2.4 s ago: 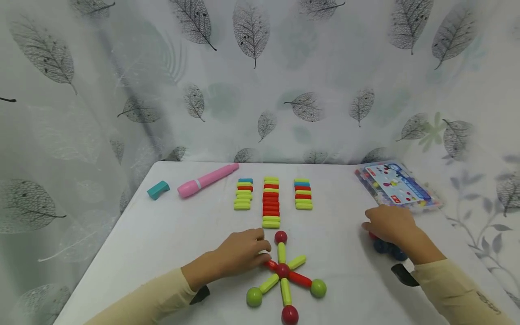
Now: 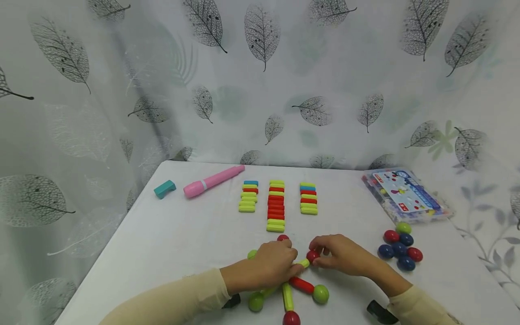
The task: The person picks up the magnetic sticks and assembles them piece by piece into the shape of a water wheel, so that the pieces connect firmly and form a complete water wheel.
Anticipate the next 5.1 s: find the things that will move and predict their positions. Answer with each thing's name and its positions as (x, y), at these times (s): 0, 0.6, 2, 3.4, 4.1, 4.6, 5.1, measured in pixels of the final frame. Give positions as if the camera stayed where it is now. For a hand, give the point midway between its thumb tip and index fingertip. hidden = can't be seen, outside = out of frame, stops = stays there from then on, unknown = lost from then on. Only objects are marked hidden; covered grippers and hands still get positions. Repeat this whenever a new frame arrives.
yellow-green magnetic stick: (309, 211) (309, 211) (307, 211) (296, 248) stops
left hand: (297, 268) (258, 257) (257, 260) unknown
right hand: (312, 259) (311, 258) (311, 216) (302, 253) (310, 261) (301, 256) (302, 255)

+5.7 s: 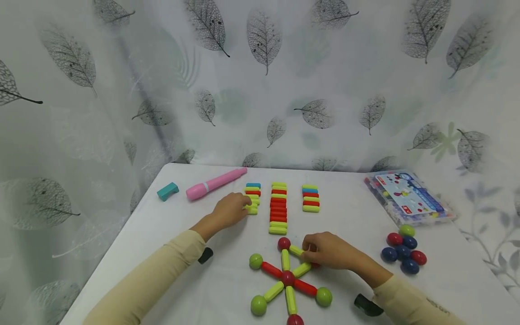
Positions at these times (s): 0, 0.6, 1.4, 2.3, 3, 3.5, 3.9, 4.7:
red magnetic ball: hidden hidden hidden hidden (317, 267) (322, 276) (322, 286) (317, 309)
yellow-green magnetic stick: (297, 251) (298, 252) (296, 251) (295, 250) (300, 254) (311, 264) (313, 270) (318, 286)
yellow-green magnetic stick: (251, 211) (255, 224) (271, 250) (271, 251) (273, 251) (283, 246) (290, 246) (302, 256)
left hand: (251, 211) (258, 228) (274, 252) (285, 291) (269, 308) (260, 288) (259, 275) (261, 301)
right hand: (304, 258) (304, 258) (293, 251) (294, 249) (299, 253) (308, 264) (313, 272) (314, 269)

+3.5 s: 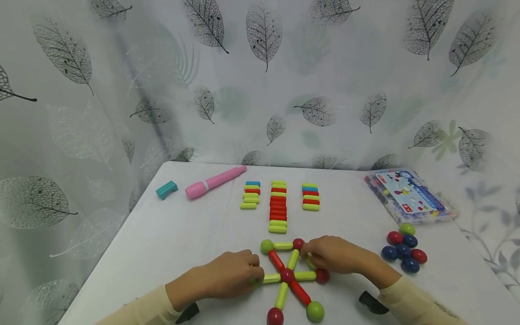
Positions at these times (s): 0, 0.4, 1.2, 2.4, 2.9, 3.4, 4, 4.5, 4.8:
red magnetic ball: (322, 275) (322, 286) (317, 309) (307, 317) stops
yellow-green magnetic stick: (311, 263) (313, 270) (318, 285) (316, 299) stops
yellow-green magnetic stick: (283, 246) (290, 245) (302, 255) (312, 265) stops
yellow-green magnetic stick: (310, 208) (310, 208) (310, 208) (309, 209) (288, 224) (283, 244) stops
left hand: (260, 288) (259, 274) (261, 300) (263, 280) (265, 282) (267, 275) (263, 242) (251, 211) (249, 215)
right hand: (308, 263) (313, 272) (314, 269) (314, 213) (291, 229) (285, 248) (285, 249) (292, 249) (292, 249)

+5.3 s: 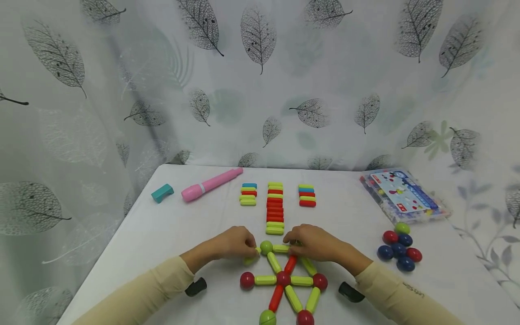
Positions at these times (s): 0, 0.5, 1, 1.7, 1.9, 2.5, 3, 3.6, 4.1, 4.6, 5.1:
magnetic stick and ball wheel: (284, 279) (283, 278) (284, 278) (284, 278) (284, 279) (281, 276) (278, 280) (278, 281) (277, 283) stops
red magnetic ball: (305, 318) (305, 318) (305, 318) (305, 318) (305, 318) (289, 319) (271, 322) (260, 319) (240, 290) (240, 284) (240, 285)
yellow-green magnetic stick: (313, 300) (313, 300) (313, 300) (313, 300) (313, 300) (305, 308) (290, 318) (281, 320) (251, 308) (246, 304) (247, 305)
yellow-green magnetic stick: (309, 266) (309, 266) (309, 266) (309, 266) (309, 266) (311, 273) (310, 290) (308, 300) (285, 323) hidden hidden
yellow-green magnetic stick: (281, 248) (282, 248) (281, 248) (282, 248) (282, 248) (291, 249) (298, 259) (302, 265) (309, 297) (307, 310) (307, 310)
yellow-green magnetic stick: (253, 256) (257, 258) (256, 259) (259, 261) (259, 261) (263, 252) (269, 251) (277, 250) (297, 264) (302, 273) (302, 274)
left hand: (257, 254) (260, 258) (253, 275) (254, 275) (255, 275) (252, 261) (258, 272) (257, 290) (259, 261) (256, 228) (253, 208)
right hand: (288, 251) (289, 250) (288, 250) (288, 251) (289, 250) (301, 254) (300, 244) (294, 253) (311, 278) (314, 289) (314, 288)

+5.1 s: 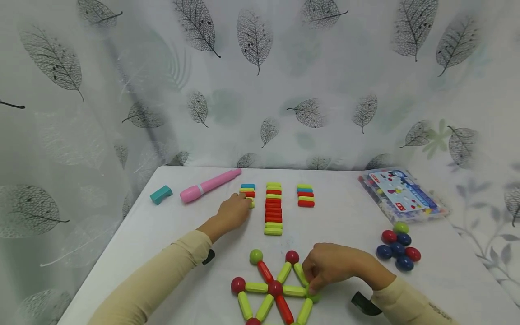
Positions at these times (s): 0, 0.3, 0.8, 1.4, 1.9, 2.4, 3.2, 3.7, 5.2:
yellow-green magnetic stick: (249, 204) (249, 207) (250, 207) (246, 252) (246, 266) (248, 269) stops
red magnetic stick: (306, 204) (306, 204) (306, 204) (306, 204) (306, 204) (306, 204) (306, 204) (303, 204) (272, 255)
left hand: (251, 209) (250, 209) (252, 207) (249, 253) (248, 266) (252, 270) (249, 279) stops
right hand: (312, 289) (311, 288) (311, 288) (312, 287) (312, 288) (312, 287) (308, 257) (306, 206) (280, 261)

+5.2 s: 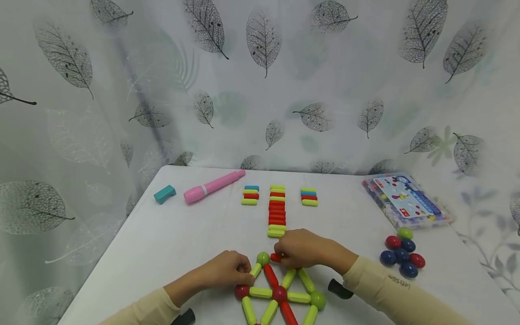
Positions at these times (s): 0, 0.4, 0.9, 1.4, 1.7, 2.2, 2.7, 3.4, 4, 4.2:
red magnetic ball: (242, 291) (242, 291) (243, 290) (244, 289) (243, 289) (246, 285) (256, 266) stops
yellow-green magnetic stick: (249, 311) (249, 311) (249, 311) (249, 311) (251, 309) (253, 304) (254, 286) stops
yellow-green magnetic stick: (306, 281) (306, 281) (306, 281) (306, 281) (308, 280) (312, 283) (319, 292) stops
yellow-green magnetic stick: (254, 273) (254, 272) (256, 271) (256, 271) (257, 271) (259, 268) (270, 259) stops
red magnetic stick: (277, 257) (276, 260) (278, 260) (282, 260) (280, 259) (283, 258) (297, 259) (300, 262) stops
yellow-green magnetic stick: (249, 202) (249, 202) (249, 202) (249, 202) (249, 202) (249, 202) (249, 202) (252, 202) (257, 217) (271, 247)
left hand: (255, 281) (255, 281) (262, 267) (263, 266) (263, 267) (262, 267) (260, 266) (249, 207) (259, 222) (273, 251)
right hand: (284, 263) (283, 265) (284, 266) (289, 251) (286, 260) (289, 264) (298, 264) (304, 256) (308, 257) (309, 257)

